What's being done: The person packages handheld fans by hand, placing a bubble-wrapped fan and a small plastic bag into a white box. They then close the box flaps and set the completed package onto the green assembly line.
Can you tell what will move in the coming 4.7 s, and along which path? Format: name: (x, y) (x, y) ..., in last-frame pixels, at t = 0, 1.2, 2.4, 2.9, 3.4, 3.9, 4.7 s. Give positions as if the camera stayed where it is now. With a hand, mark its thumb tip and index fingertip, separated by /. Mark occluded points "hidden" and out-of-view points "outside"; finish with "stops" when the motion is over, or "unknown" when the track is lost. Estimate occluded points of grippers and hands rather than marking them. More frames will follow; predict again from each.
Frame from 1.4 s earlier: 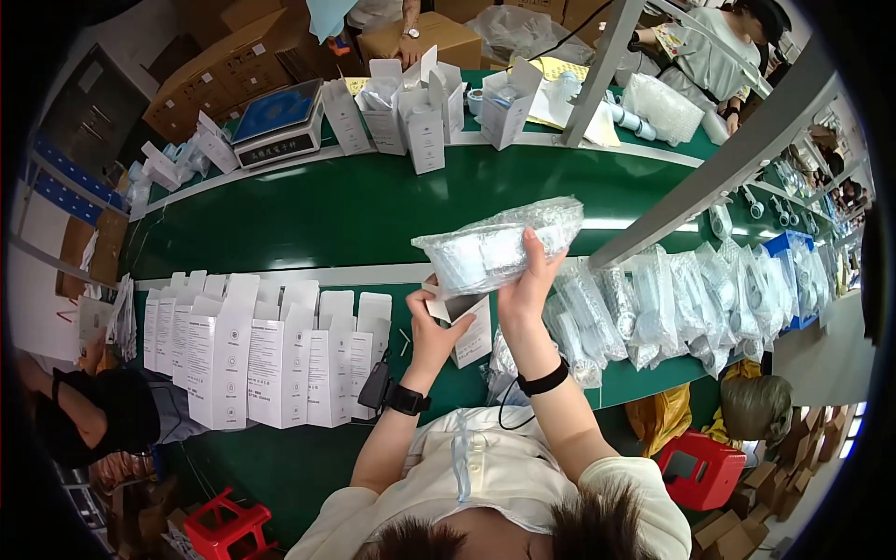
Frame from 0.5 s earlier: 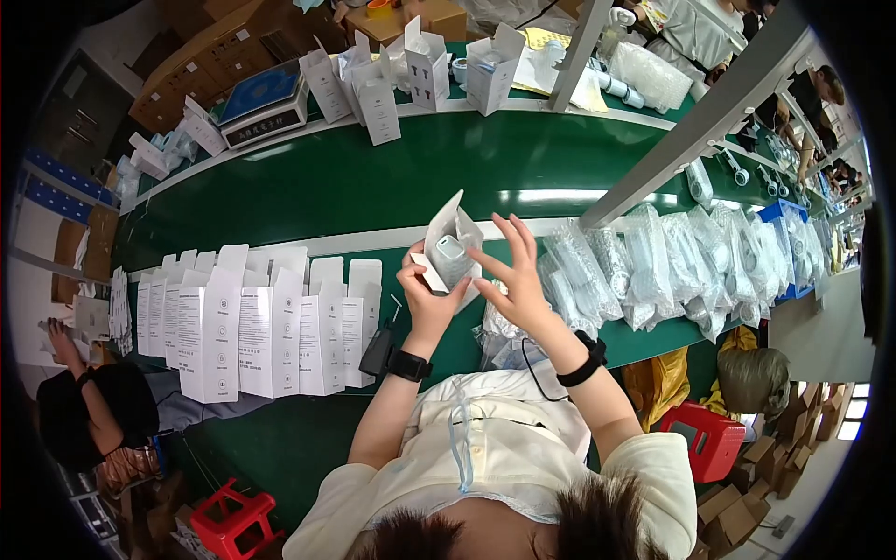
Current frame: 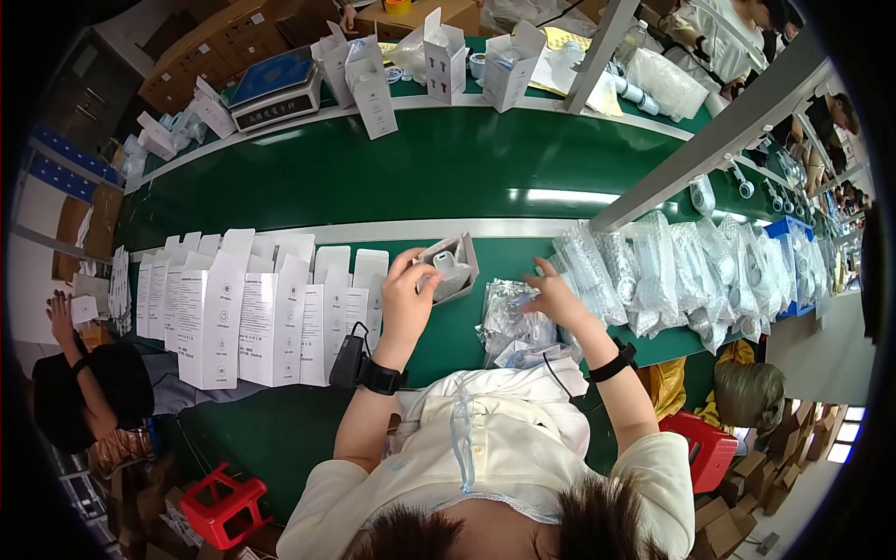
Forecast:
white fan box: (451, 269) (446, 260) (401, 64) (408, 67) (401, 72) stops
white fan box: (370, 287) (370, 287) (370, 287) (370, 287) (370, 287) (366, 284) (400, 270)
bubble-wrapped fan: (447, 265) hidden (408, 62) (415, 65) hidden hidden hidden
bubble-wrapped fan: (701, 193) (701, 193) (701, 193) (701, 193) (701, 193) (618, 162) (483, 181)
small plastic accessory bag: (515, 300) (452, 259) hidden hidden hidden hidden hidden
left hand: (439, 280)/(434, 271) (429, 268)/(423, 266) (440, 296)/(440, 288) (447, 304)/(449, 297) (435, 307)/(435, 302) (378, 307)/(363, 289) (411, 284)/(401, 280)
right hand: (529, 307)/(525, 281) (449, 318)/(442, 289) (396, 90)/(427, 58) (408, 96)/(434, 63) (458, 171)/(461, 164) (610, 158)/(619, 155) (499, 190)/(496, 160)

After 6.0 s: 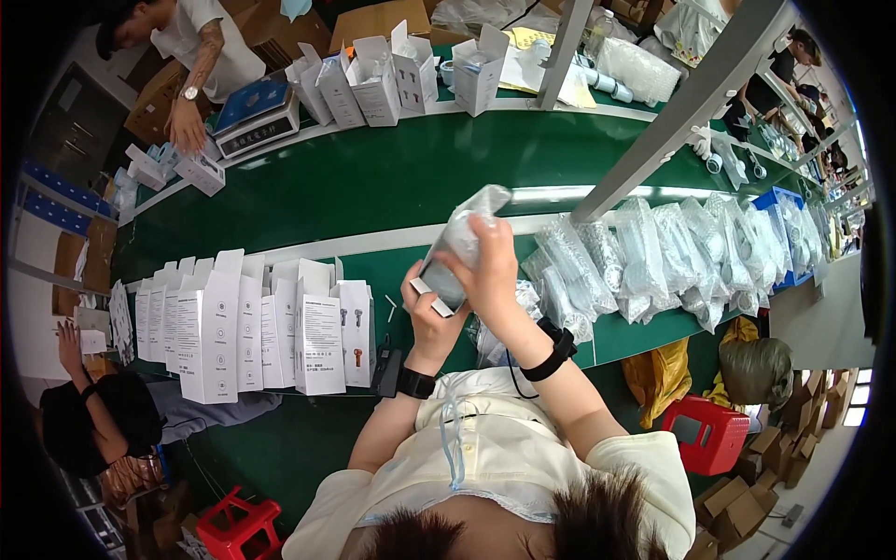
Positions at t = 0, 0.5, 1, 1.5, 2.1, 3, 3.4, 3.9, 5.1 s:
white fan box: (445, 280) (399, 274) (398, 269) (392, 276) (515, 130) (522, 78) stops
white fan box: (354, 330) (354, 330) (354, 330) (354, 330) (354, 330) (357, 304) (385, 290) (407, 286) (409, 287)
white fan box: (321, 339) (321, 339) (321, 339) (321, 339) (321, 339) (317, 329) (326, 319) (348, 306) (348, 306)
bubble-wrapped fan: (462, 245) (384, 279) hidden hidden hidden hidden hidden hidden hidden
bubble-wrapped fan: hidden hidden hidden hidden hidden hidden (572, 265) (570, 271) (413, 296)
small plastic accessory bag: hidden (494, 292) (401, 277) (397, 285) hidden hidden hidden hidden hidden
left hand: (469, 293)/(427, 284) (408, 292)/(393, 281) (391, 275)/(383, 276) (384, 274)/(377, 278) (424, 286)/(418, 276) (378, 336)/(360, 303) (389, 323)/(379, 288) (422, 311)/(416, 271) (429, 321)/(403, 299)
right hand: (451, 254)/(475, 221) (512, 304)/(502, 283) (420, 274)/(414, 265) (421, 306)/(408, 267) (487, 160)/(535, 139) (487, 131)/(502, 122) (481, 268)/(479, 241) (564, 266)/(575, 231) (525, 313)/(519, 303)

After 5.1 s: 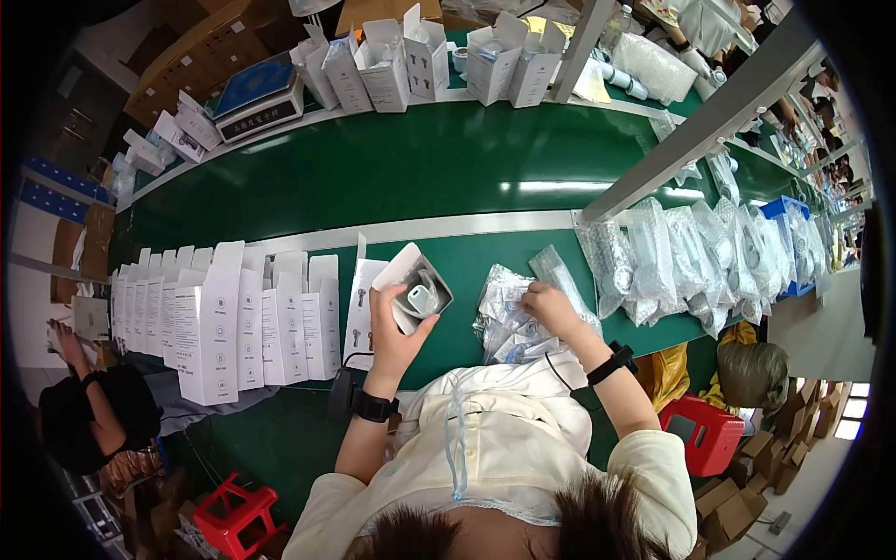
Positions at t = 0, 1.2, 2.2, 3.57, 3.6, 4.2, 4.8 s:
white fan box: (416, 287) (392, 285) (453, 76) (444, 67) stops
white fan box: (364, 308) hidden (368, 284) (423, 246) (424, 247) (439, 239) (411, 261)
bubble-wrapped fan: (420, 295) (393, 285) (449, 70) hidden hidden hidden hidden
bubble-wrapped fan: (672, 147) (672, 147) (672, 147) (596, 131) (597, 133) (527, 120) (448, 250)
small plastic accessory bag: (510, 297) (405, 294) hidden hidden hidden hidden hidden
left hand: (434, 319)/(407, 296) (387, 286)/(380, 284) (386, 325)/(366, 299) (432, 288)/(410, 236) (431, 290)/(408, 238) (445, 272)/(412, 237) (446, 295)/(400, 286)
right hand: (529, 309)/(523, 299) (442, 312)/(429, 264) (442, 112)/(480, 87) (578, 121)/(591, 110) (579, 125)/(592, 115) (520, 117)/(530, 94) (436, 250)/(454, 216)

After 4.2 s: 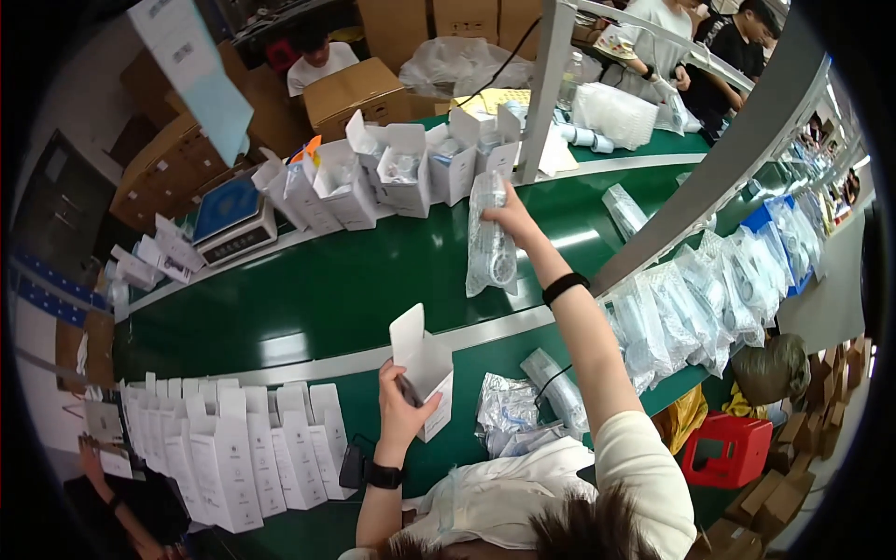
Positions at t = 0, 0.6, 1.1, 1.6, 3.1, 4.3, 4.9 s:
white fan box: (424, 375) (404, 388) (410, 422) (418, 415) (412, 413) (305, 332) (287, 336)
white fan box: (330, 441) (330, 441) (330, 441) (330, 441) (330, 441) (383, 422) (436, 433)
bubble-wrapped fan: (490, 235) (423, 404) (417, 441) (414, 432) hidden (299, 329) (284, 332)
small plastic accessory bag: hidden hidden (496, 387) (493, 403) (410, 447) (300, 345) (295, 347)
small plastic accessory bag: hidden hidden hidden (484, 346) (460, 360) stops
left hand: (438, 395)/(399, 371) (443, 414)/(397, 416) (421, 451)/(395, 437) (405, 432)/(395, 431) (401, 429)/(394, 425) (404, 442)/(390, 424) (447, 432)/(426, 404)
right hand: (486, 217)/(493, 187) (422, 395)/(431, 369) (505, 381)/(500, 369) (514, 379)/(495, 370) (442, 452)/(431, 448) (437, 270)/(440, 239) (306, 368)/(289, 300)

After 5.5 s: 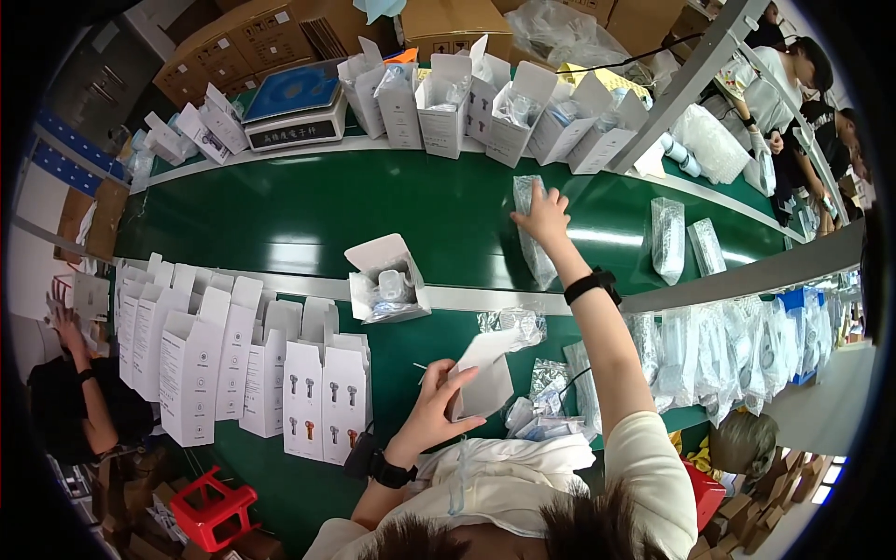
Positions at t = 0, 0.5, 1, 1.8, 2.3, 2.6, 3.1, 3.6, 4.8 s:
white fan box: (480, 381) (478, 352) (468, 391) (458, 391) (462, 389) (457, 391) (455, 396) (459, 389) (473, 272)
white fan box: (346, 402) (346, 402) (346, 402) (346, 402) (346, 402) (346, 402) (346, 402) (351, 384) (495, 347)
bubble-wrapped fan: (535, 232) (554, 297) (510, 386) (471, 414) (463, 405) (459, 406) (452, 407) (462, 395) (475, 271)
bubble-wrapped fan: (668, 239) (668, 239) (668, 239) (668, 239) (668, 239) (668, 239) (668, 239) (668, 239) (592, 297)
small plastic accessory bag: (512, 326) hidden hidden (505, 332) (539, 301) (451, 379) (452, 378) (461, 379) hidden
left hand: (483, 419)/(475, 367) (492, 378)/(448, 352) (494, 387)/(451, 380) (469, 405)/(434, 377) (452, 377)/(439, 375) (449, 374)/(437, 371) (424, 392)/(399, 373) (374, 419)/(323, 396) (498, 386)/(464, 358)
right hand: (516, 221)/(535, 180) (569, 274)/(604, 253) (489, 358)/(524, 333) (515, 365)/(507, 347) (549, 341)/(556, 325) (484, 407)/(471, 400) (480, 411)/(473, 398) (468, 406)/(476, 346) (585, 286)/(605, 253)

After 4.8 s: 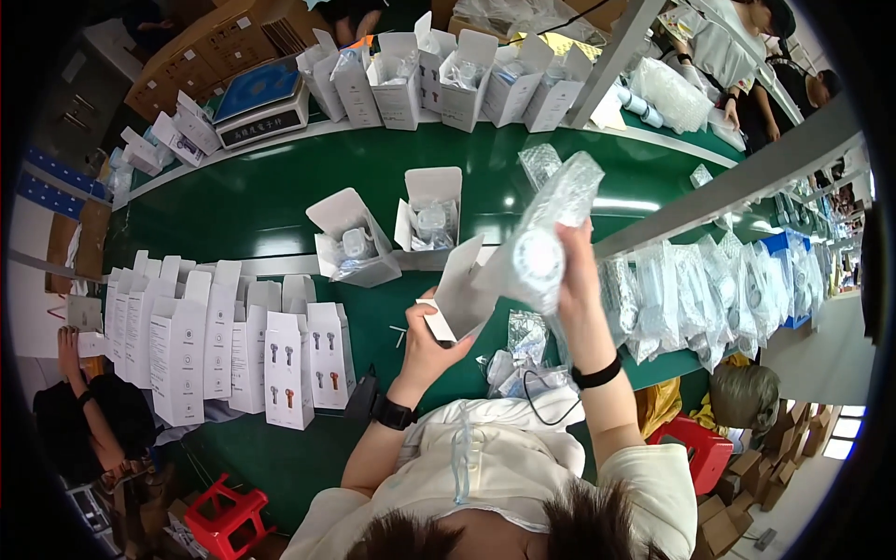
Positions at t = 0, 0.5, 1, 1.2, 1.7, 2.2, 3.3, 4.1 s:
white fan box: (462, 297) (446, 320) (432, 326) (436, 328) stops
white fan box: (329, 356) (329, 356) (329, 356) (329, 356) (329, 356) (346, 350) (541, 359) (538, 352)
bubble-wrapped fan: (550, 235) (456, 325) (433, 327) stops
bubble-wrapped fan: (540, 168) (540, 168) (540, 168) (540, 168) (540, 168) (468, 192) (610, 304) (595, 317)
small plastic accessory bag: (526, 336) (526, 336) (522, 347) (484, 342) (447, 345) stops
left hand: (473, 340)/(434, 312) (459, 348)/(416, 331) (432, 339)/(421, 330) (424, 335)/(415, 329) (378, 343)/(356, 321) (356, 350)/(327, 316) (557, 383)/(535, 336) (548, 392)/(527, 346)
right hand: (544, 227)/(564, 198) (483, 337)/(483, 306) (535, 337)/(531, 329) (519, 329)/(522, 326) (459, 361)/(447, 305) (477, 241)/(484, 193) (624, 320)/(676, 290) (601, 343)/(656, 295)

